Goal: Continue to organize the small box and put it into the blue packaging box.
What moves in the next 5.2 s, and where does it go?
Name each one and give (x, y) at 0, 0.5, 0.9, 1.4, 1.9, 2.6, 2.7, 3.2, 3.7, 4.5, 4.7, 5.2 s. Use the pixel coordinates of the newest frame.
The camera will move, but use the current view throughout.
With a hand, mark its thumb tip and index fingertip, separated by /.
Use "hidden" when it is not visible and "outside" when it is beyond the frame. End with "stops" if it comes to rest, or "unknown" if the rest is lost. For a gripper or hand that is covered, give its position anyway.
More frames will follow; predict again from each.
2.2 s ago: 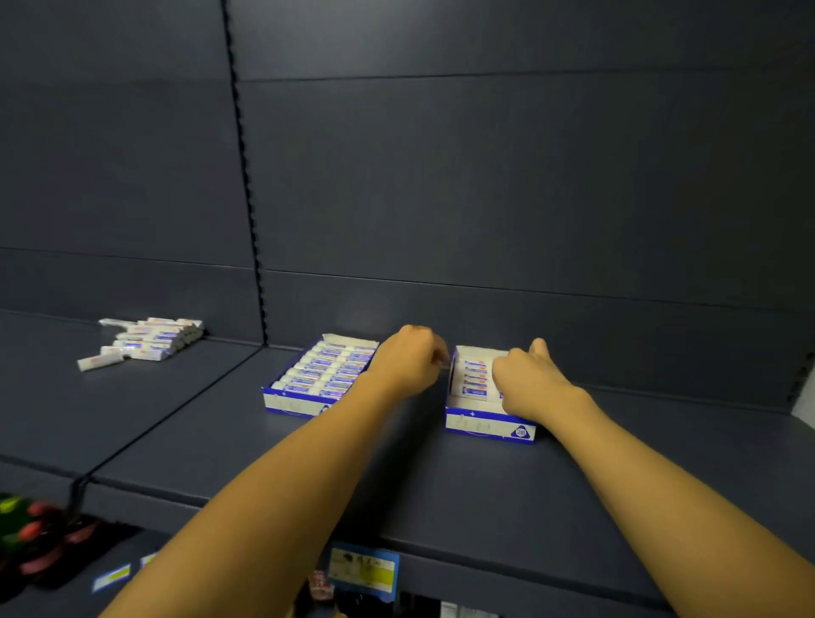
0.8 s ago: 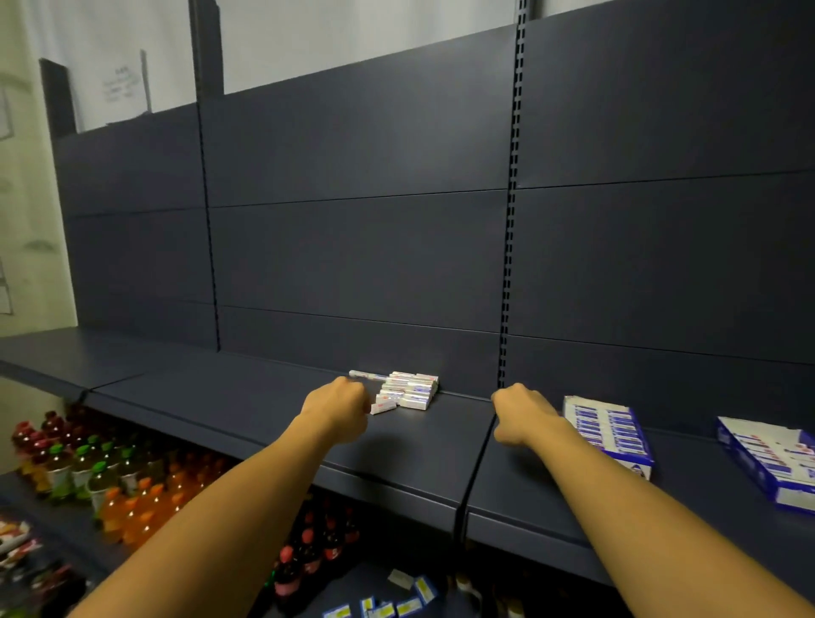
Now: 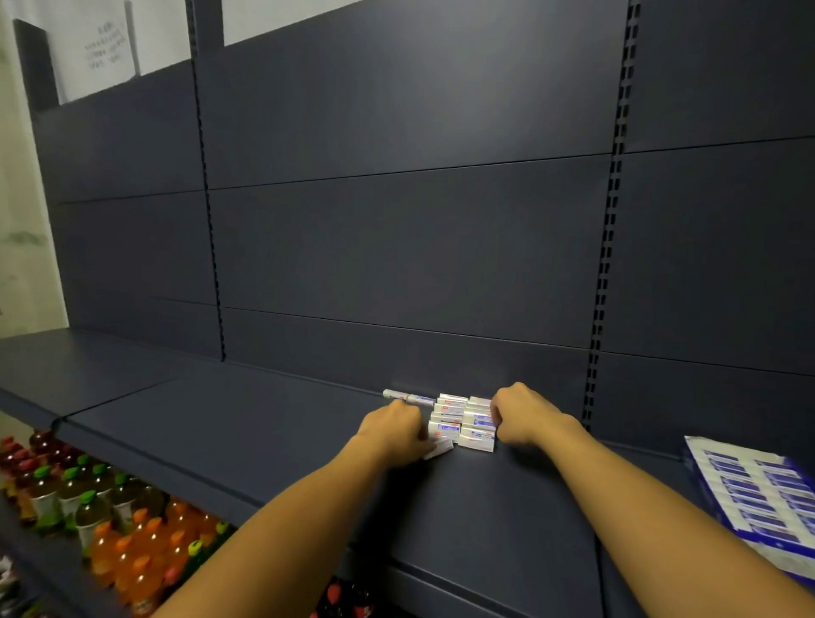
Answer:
white and blue glue stick: (438, 449) (436, 436) (432, 426) (481, 438) (631, 511) outside outside outside outside outside outside outside
white and blue glue stick: (475, 443) (469, 443) (473, 441) (559, 468) (809, 612) outside hidden outside outside outside outside outside
left hand: (439, 442)/(408, 453) (431, 439)/(422, 432) (416, 426)/(413, 416) (469, 439)/(463, 431) (606, 517)/(610, 510) outside outside outside outside outside outside outside
right hand: (506, 429)/(503, 429) (478, 451)/(485, 440) (478, 448)/(484, 440) (565, 483)/(572, 473) outside unknown

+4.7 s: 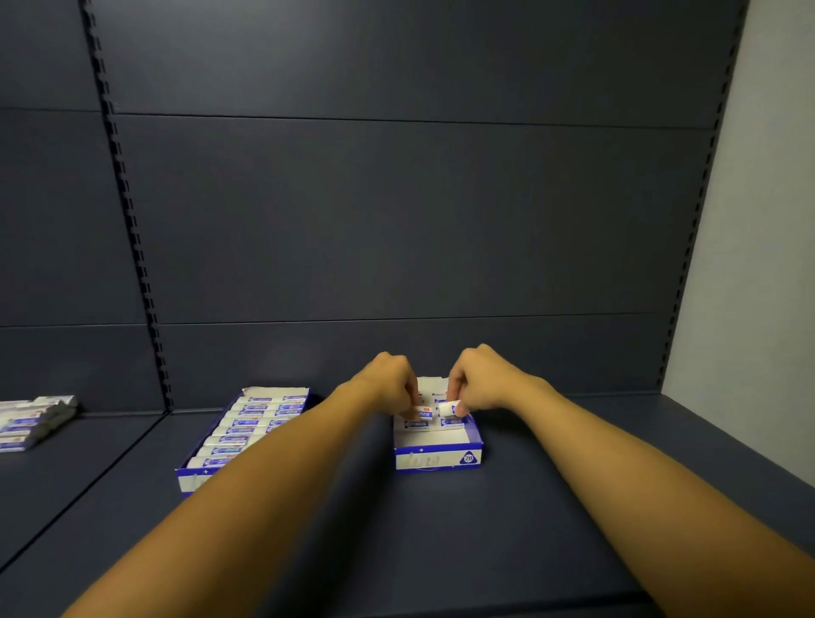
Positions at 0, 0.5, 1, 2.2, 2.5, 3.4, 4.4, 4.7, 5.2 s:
white and blue glue stick: (423, 412) (420, 413) (420, 412) (420, 430) (420, 432) (421, 436) hidden hidden hidden
white and blue glue stick: (450, 408) (445, 408) (444, 410) (443, 423) (444, 425) (442, 434) hidden hidden hidden
left hand: (416, 412)/(414, 401) (413, 419)/(410, 405) (413, 414)/(410, 401) (413, 428)/(408, 412) (414, 430)/(409, 412) (415, 428)/(411, 405) (58, 490)/(67, 467) outside outside
right hand: (457, 415)/(452, 405) (452, 412)/(448, 404) (449, 414)/(446, 403) (453, 427)/(447, 416) (450, 428)/(446, 418) (450, 435)/(444, 423) (208, 433)/(204, 389) (28, 490)/(43, 439) outside

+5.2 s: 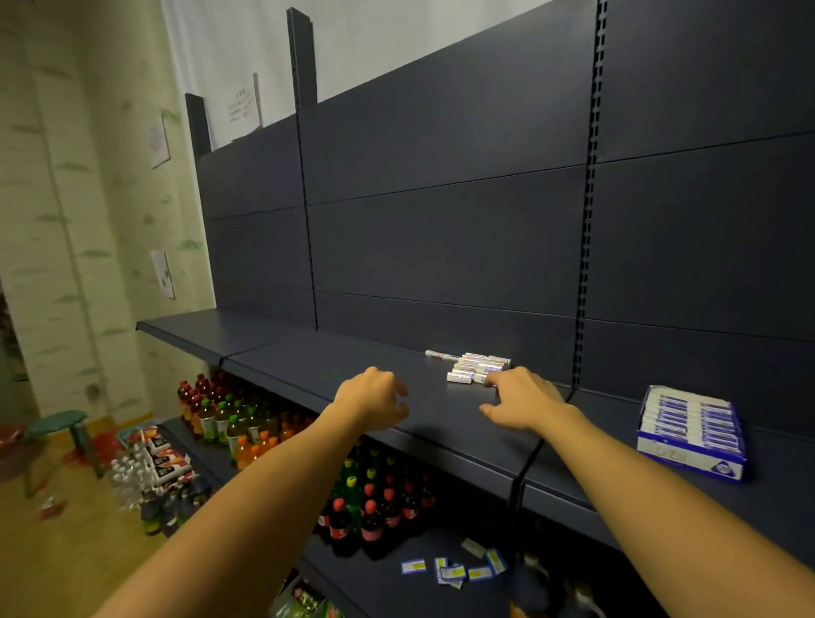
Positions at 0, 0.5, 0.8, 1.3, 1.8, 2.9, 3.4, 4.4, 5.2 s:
white and blue glue stick: (458, 378) (458, 378) (458, 378) (464, 380) (463, 382) (458, 383) (502, 382) (783, 516) outside
white and blue glue stick: (483, 380) (483, 380) (483, 380) (486, 383) (481, 383) (486, 392) (537, 395) outside outside
left hand: (404, 403)/(405, 389) (412, 385)/(412, 372) (436, 369)/(437, 359) (457, 375)/(450, 374) (452, 378)/(451, 374) (444, 381)/(448, 375) (486, 378)/(489, 373) (760, 510)/(760, 501) outside
right hand: (480, 404)/(484, 380) (472, 385)/(476, 372) (480, 371)/(484, 358) (494, 381)/(498, 377) (486, 383)/(488, 378) (488, 393)/(488, 391) (539, 398)/(541, 396) outside outside

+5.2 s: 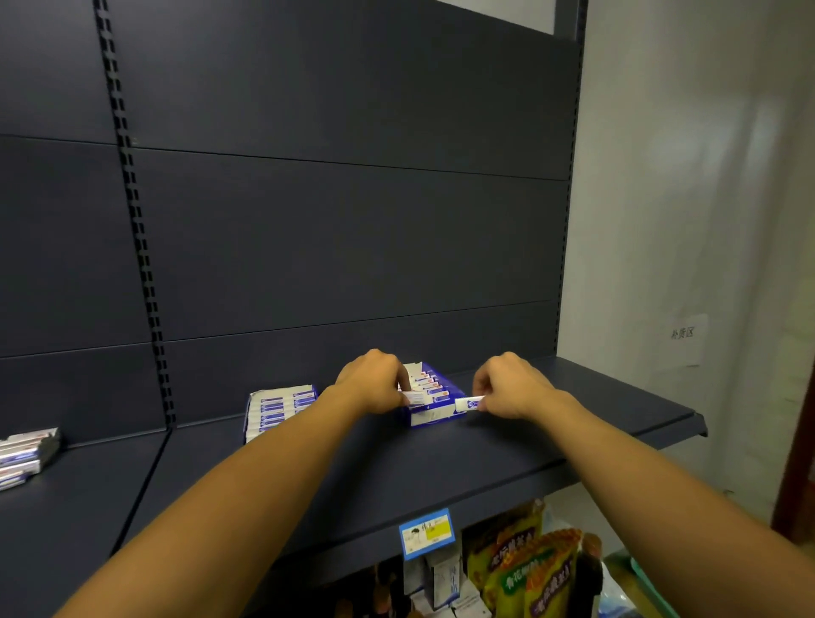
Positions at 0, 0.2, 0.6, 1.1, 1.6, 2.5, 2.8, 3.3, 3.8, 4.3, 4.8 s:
white and blue glue stick: (415, 398) (412, 391) (411, 376) (415, 379) (417, 399) (416, 407) (416, 406) (419, 405) stops
white and blue glue stick: (470, 404) (466, 386) (445, 372) (437, 380) (437, 392) (438, 396) stops
left hand: (408, 399)/(405, 387) (406, 390)/(405, 380) (405, 376)/(404, 371) (413, 381)/(411, 375) (416, 401)/(412, 394) (414, 403)/(408, 395) (416, 403)/(410, 395) (417, 404)/(412, 398) (418, 404)/(415, 402) (423, 404)/(417, 400) (422, 406)/(410, 397)
right hand: (475, 407)/(478, 401) (474, 390)/(471, 385) (458, 376)/(450, 373) (444, 385)/(441, 378) (443, 393)/(440, 388) stops

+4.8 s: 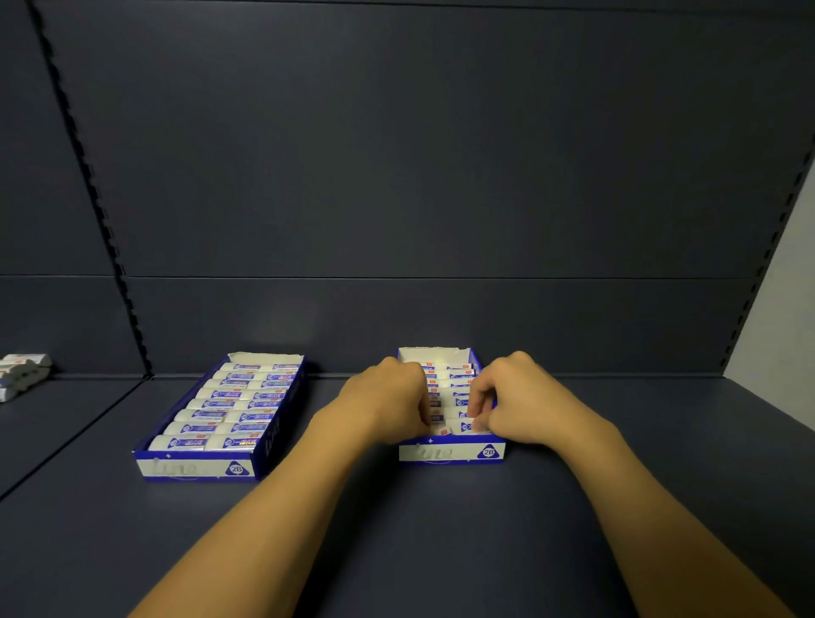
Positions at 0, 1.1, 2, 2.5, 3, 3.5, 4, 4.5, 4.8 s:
left hand: (433, 429)/(425, 407) (424, 415)/(427, 405) (86, 425)/(95, 408) outside outside outside outside outside outside
right hand: (475, 419)/(469, 413) (469, 421)/(468, 416) (259, 403)/(243, 371) outside outside outside outside outside outside

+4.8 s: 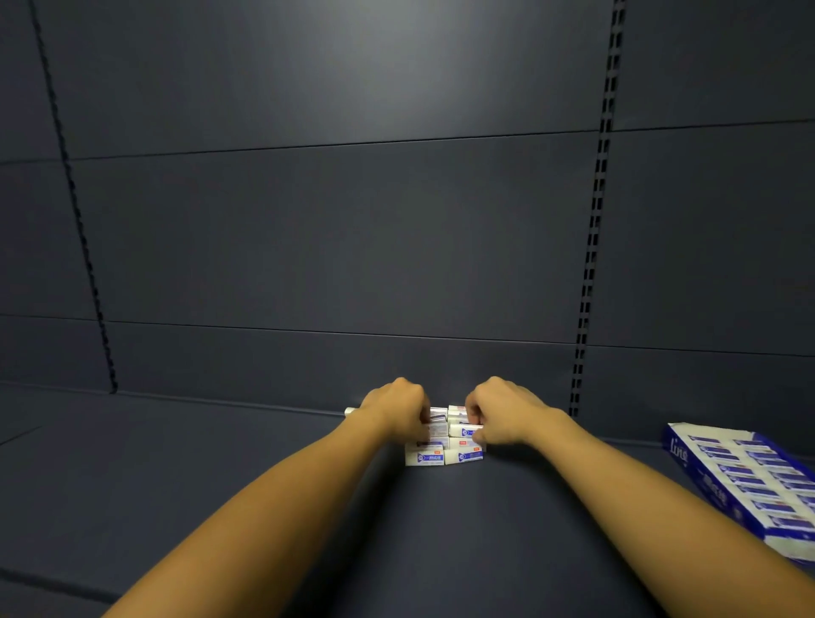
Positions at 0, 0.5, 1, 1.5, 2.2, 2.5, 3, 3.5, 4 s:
white and blue glue stick: (434, 429) (430, 419) (471, 410) (576, 437) outside outside outside outside outside
white and blue glue stick: (466, 431) (473, 424) (546, 428) (689, 477) outside outside outside outside outside
left hand: (426, 432)/(424, 421) (414, 421)/(425, 409) (461, 423)/(463, 413) (563, 448)/(568, 435) outside outside outside outside outside
right hand: (485, 438)/(481, 428) (486, 426)/(485, 420) (561, 431)/(552, 427) (706, 492)/(701, 476) outside outside outside outside outside

